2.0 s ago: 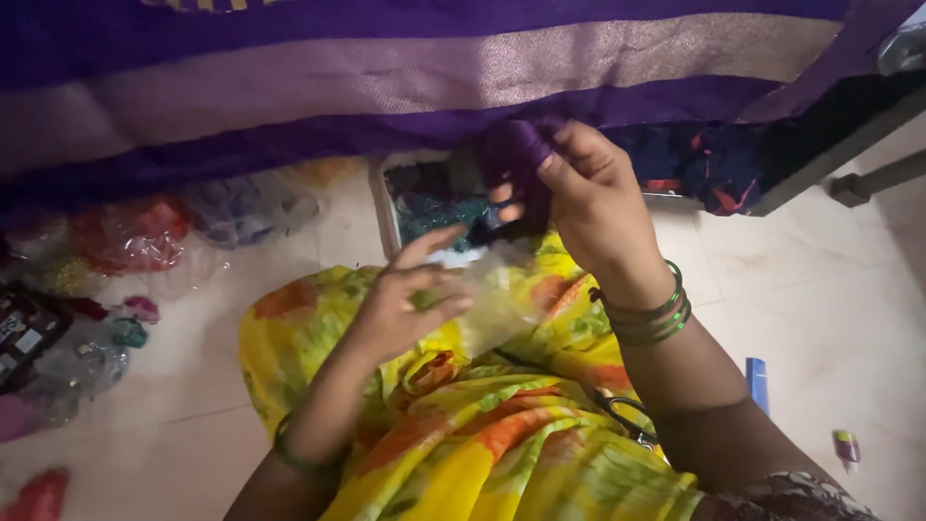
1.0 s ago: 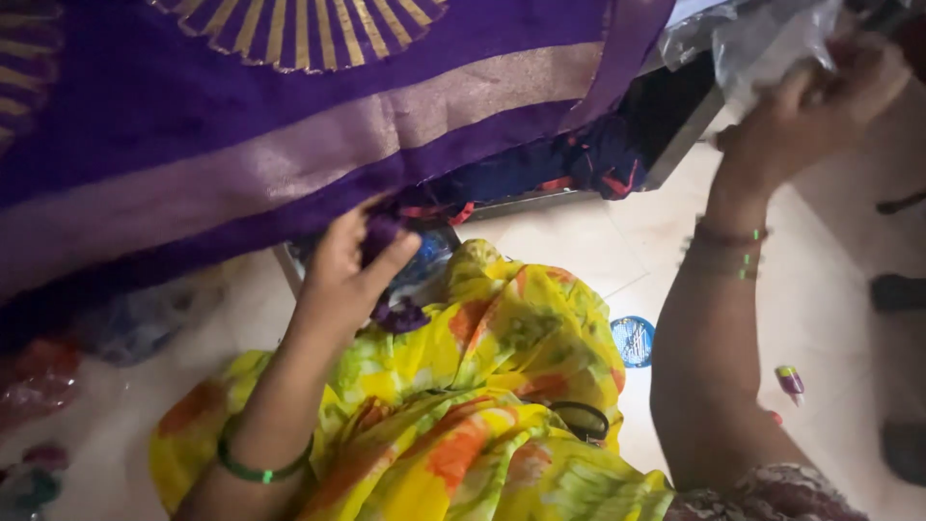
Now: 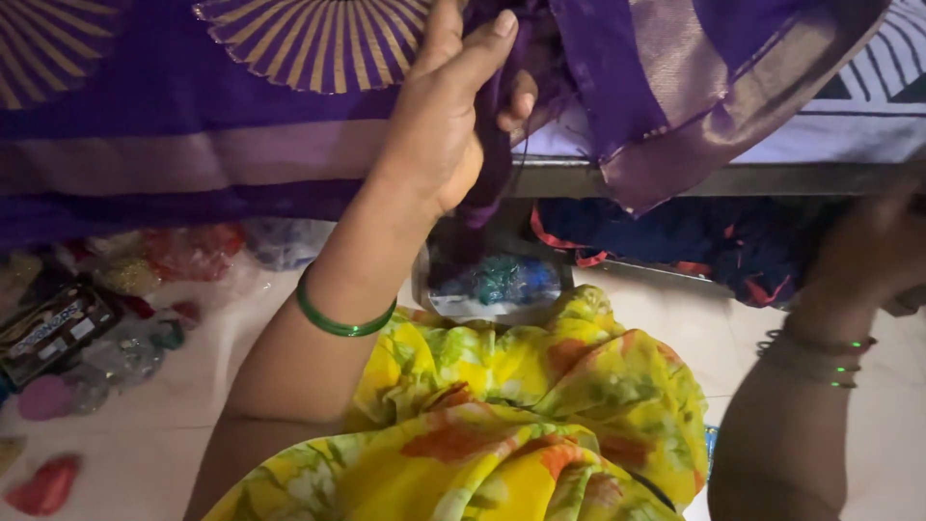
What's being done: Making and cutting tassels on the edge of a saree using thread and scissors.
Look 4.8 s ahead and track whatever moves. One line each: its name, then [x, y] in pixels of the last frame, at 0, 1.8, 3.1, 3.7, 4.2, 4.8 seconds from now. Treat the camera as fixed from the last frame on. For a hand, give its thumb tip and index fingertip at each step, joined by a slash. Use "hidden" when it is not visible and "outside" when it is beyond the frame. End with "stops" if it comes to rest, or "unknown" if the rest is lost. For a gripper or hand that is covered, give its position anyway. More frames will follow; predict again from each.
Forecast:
purple thread skein: [499, 130] [720, 297] [653, 132] [680, 149] [808, 413] [623, 340]
purple saree with gold border: [391, 109] hidden [391, 113] [396, 109] [522, 150] [503, 150]
right hand: [905, 157]/[880, 159] [772, 286]/[746, 261] [676, 168]/[675, 141] [696, 190]/[699, 161] [828, 424]/[845, 407] [647, 372]/[659, 320]

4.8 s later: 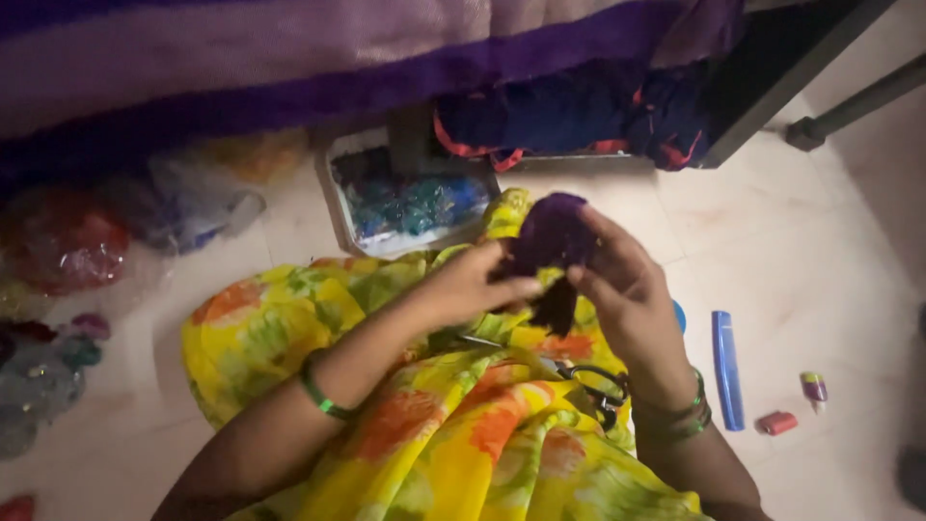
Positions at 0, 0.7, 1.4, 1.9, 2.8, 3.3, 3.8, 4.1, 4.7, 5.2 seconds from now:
purple thread skein: [553, 246] [418, 362] [448, 356] stops
black-handled scissors: [579, 376] [579, 376] [578, 404] [638, 335] [616, 291] [546, 277] [579, 310] stops
thin purple thread strand: hidden hidden hidden hidden hidden hidden [617, 300] [631, 303] [784, 330] hidden
left hand: [540, 293]/[542, 265] [324, 374]/[318, 358] [503, 111]/[511, 107] [511, 125]/[511, 130] [484, 169]/[481, 172] [600, 368]/[595, 357] [536, 355]/[531, 346] [529, 347]/[531, 333] [537, 355]/[537, 346] [527, 356]/[526, 347]
right hand: [578, 271]/[580, 216] [557, 283]/[552, 274] [615, 446]/[596, 414] [644, 396]/[644, 373] [630, 340]/[639, 324] [602, 282]/[576, 278] [738, 243]/[734, 242] [767, 250]/[757, 251] [755, 274]/[760, 259] [689, 286]/[684, 279]

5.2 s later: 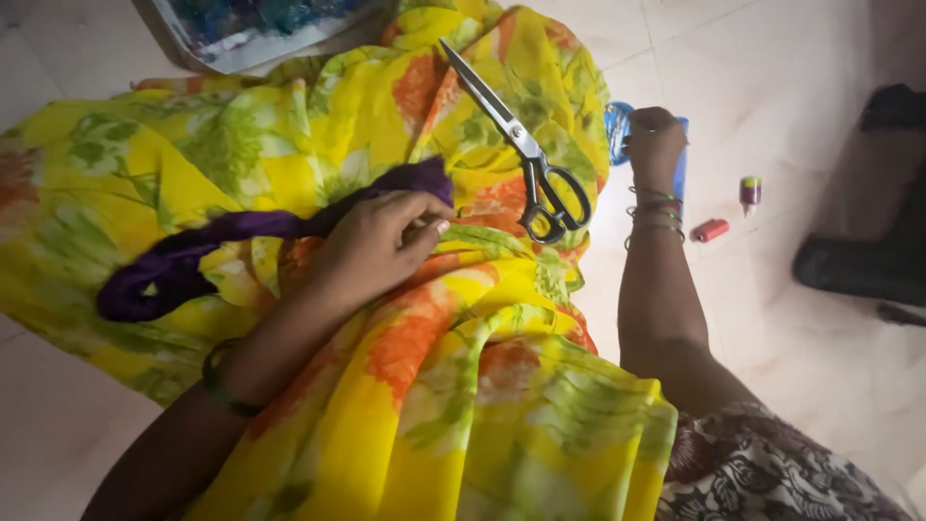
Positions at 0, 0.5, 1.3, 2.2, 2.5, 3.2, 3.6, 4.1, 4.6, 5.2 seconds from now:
thin purple thread strand: hidden hidden outside hidden hidden [372, 51] [332, 61] outside outside outside
left hand: [444, 228]/[444, 216] outside outside outside outside outside outside outside outside outside
right hand: [637, 121]/[633, 113] outside outside outside outside [405, 204]/[405, 197] [410, 168]/[384, 129] outside outside outside

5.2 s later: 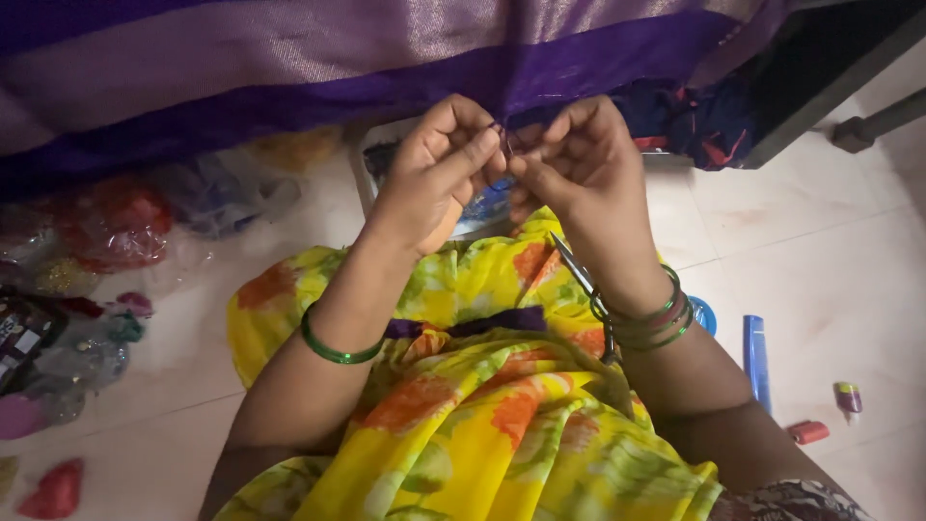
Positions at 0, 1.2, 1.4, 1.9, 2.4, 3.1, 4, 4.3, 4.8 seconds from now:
thin purple thread strand: [505, 142] [728, 183] [708, 201] [514, 236] [515, 161] [546, 142] [506, 140] [507, 140] [522, 143]
left hand: [488, 135]/[485, 132] [498, 139]/[488, 144] [482, 140]/[474, 146] [509, 157]/[506, 160] [513, 168]/[512, 172] [533, 160]/[540, 140] [503, 153]/[493, 146] stops
right hand: [522, 160]/[549, 133] [875, 215]/[874, 216] [825, 230]/[827, 236] [525, 304]/[519, 309] [535, 150]/[516, 146] [553, 157]/[557, 154] [527, 141]/[529, 110] [522, 139]/[530, 102] [527, 140]/[512, 119]

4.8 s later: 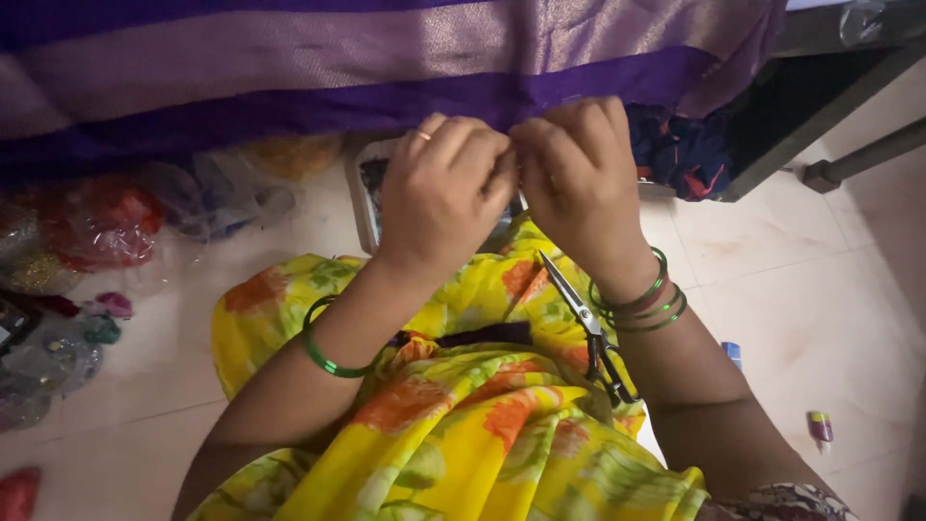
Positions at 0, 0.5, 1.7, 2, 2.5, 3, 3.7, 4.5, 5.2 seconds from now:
left hand: [507, 153]/[500, 147] [530, 166]/[527, 158] [510, 166]/[508, 165] [511, 166]/[504, 168] [526, 202]/[545, 170] [526, 172]/[518, 167] [519, 169]/[515, 160] [511, 162]/[500, 166] [492, 139]/[495, 138]
right hand: [533, 149]/[521, 127] [551, 172]/[556, 150] [547, 181]/[545, 175] [530, 189]/[532, 177] [561, 199]/[563, 190] [545, 162]/[563, 131] [549, 165]/[555, 150] [561, 171]/[561, 168] [545, 203]/[542, 181]

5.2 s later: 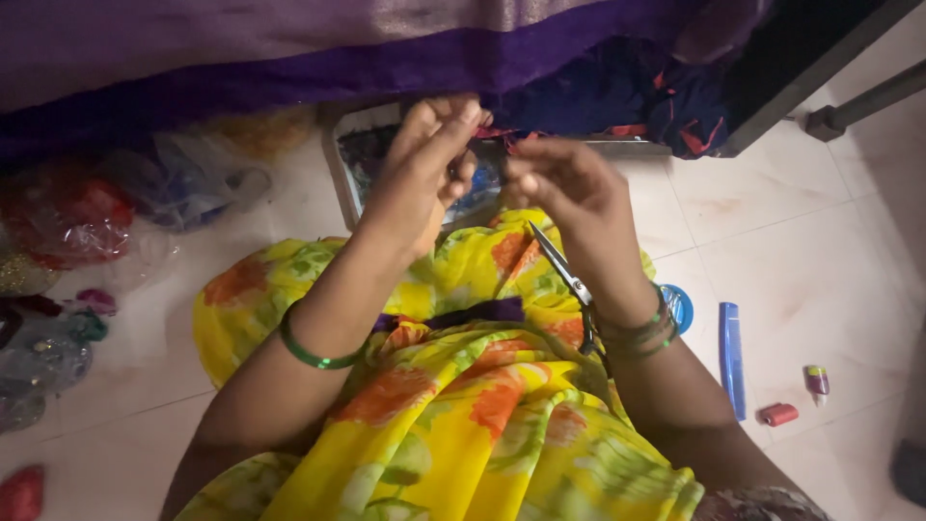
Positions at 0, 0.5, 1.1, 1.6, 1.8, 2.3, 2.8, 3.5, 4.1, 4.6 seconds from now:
purple saree with gold border: [383, 51] [383, 51] [383, 51] [383, 51] [383, 51] [383, 51] hidden hidden [350, 60] [326, 76]
black-handled scissors: [582, 292] [592, 302] [606, 307] [564, 216] [554, 207] [606, 288] [593, 322] stops
thin purple thread strand: [495, 133] [493, 120] [492, 106] hidden hidden hidden hidden [678, 218] [611, 175] [531, 123]
left hand: [469, 115]/[472, 113] [492, 103]/[487, 108] [491, 115]/[491, 115] [465, 137]/[463, 139] [458, 141]/[453, 143] [451, 148]/[447, 150] [565, 297]/[553, 299] [495, 311]/[492, 297] [479, 119]/[491, 124] [480, 137]/[485, 143]
right hand: [530, 180]/[526, 157] [581, 358]/[581, 342] [627, 360]/[628, 343] [575, 296]/[588, 260] [566, 288]/[584, 255] [629, 332]/[637, 321] [573, 243]/[545, 232] [683, 226]/[682, 192] [550, 174]/[545, 157] [501, 139]/[502, 127]

